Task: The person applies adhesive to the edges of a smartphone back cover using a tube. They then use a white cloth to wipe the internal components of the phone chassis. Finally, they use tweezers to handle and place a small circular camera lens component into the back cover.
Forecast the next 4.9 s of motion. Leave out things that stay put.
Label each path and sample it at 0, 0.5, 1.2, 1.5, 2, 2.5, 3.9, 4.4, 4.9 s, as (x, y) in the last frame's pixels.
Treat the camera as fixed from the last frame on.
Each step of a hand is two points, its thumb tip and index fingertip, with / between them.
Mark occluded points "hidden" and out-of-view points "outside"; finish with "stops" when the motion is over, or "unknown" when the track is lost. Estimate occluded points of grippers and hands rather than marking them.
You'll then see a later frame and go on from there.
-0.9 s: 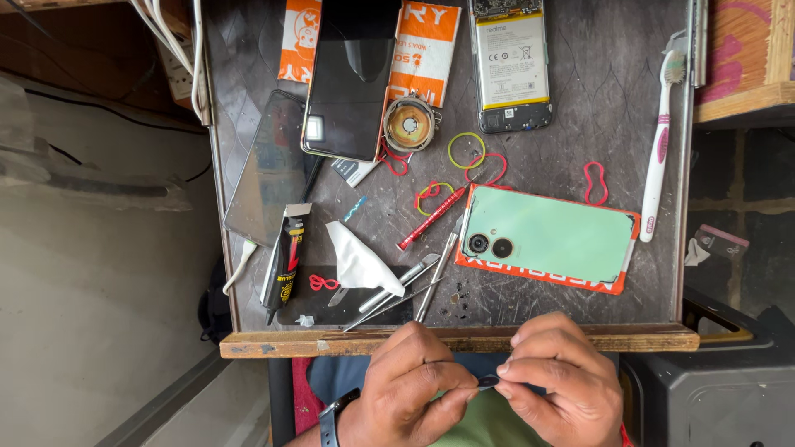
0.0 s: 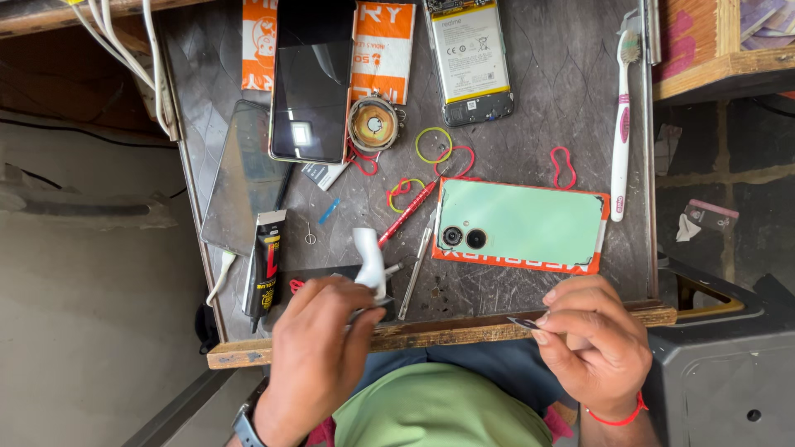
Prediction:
metal tweezers: (373, 307) (372, 318) (370, 334) (370, 342) (383, 317) (403, 318) (419, 303) (420, 307) (417, 311)
white cloth: (369, 262) (346, 263) stops
small thin lens piece on clear film: (523, 323) (520, 322) (536, 294) (538, 292) (540, 288) (542, 285) (532, 286) (532, 283) (536, 280)
left hand: (374, 313)/(365, 300) (299, 307)/(297, 282) (380, 442)/(428, 433) (404, 346)/(400, 303) (420, 291)/(403, 286) (436, 282)/(423, 281) (446, 278)/(438, 270) (445, 281)/(438, 271) (443, 283)/(435, 278)
right hand: (533, 323)/(549, 317) (530, 326)/(545, 318) (545, 294)/(557, 288) (654, 325)/(663, 324) (745, 340)/(759, 341) (559, 286)/(561, 280) (549, 288)/(555, 283) (548, 283)/(553, 282) (551, 282)/(555, 278)

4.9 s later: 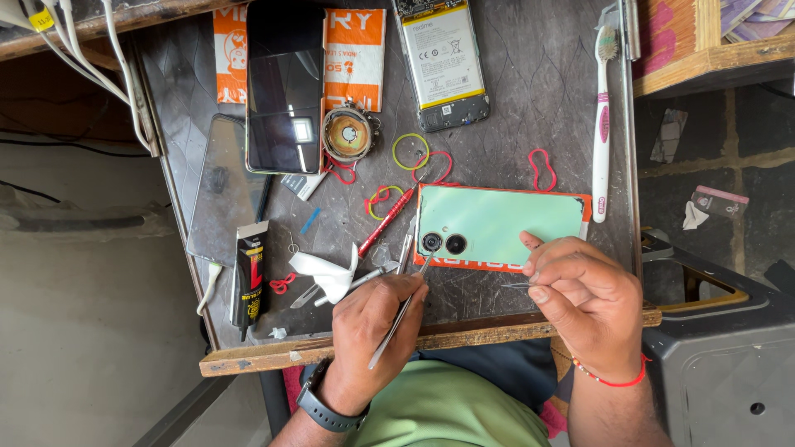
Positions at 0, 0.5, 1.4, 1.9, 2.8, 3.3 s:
metal tweezers: (396, 320) (393, 323) (392, 319) (392, 317) (320, 306) (308, 279)
small thin lens piece on clear film: (517, 286) (516, 285) (517, 285) (516, 286) (519, 281) (470, 295)
left hand: (424, 290)/(414, 286) (418, 290)/(411, 287) (417, 286)/(409, 282) (417, 284)/(408, 277) (320, 310)/(329, 270) (388, 339)/(379, 322)
right hand: (532, 286)/(536, 283) (534, 287)/(537, 285) (534, 287)/(538, 283) (533, 288)/(537, 284) (531, 283)/(536, 280) (491, 299)/(491, 294)

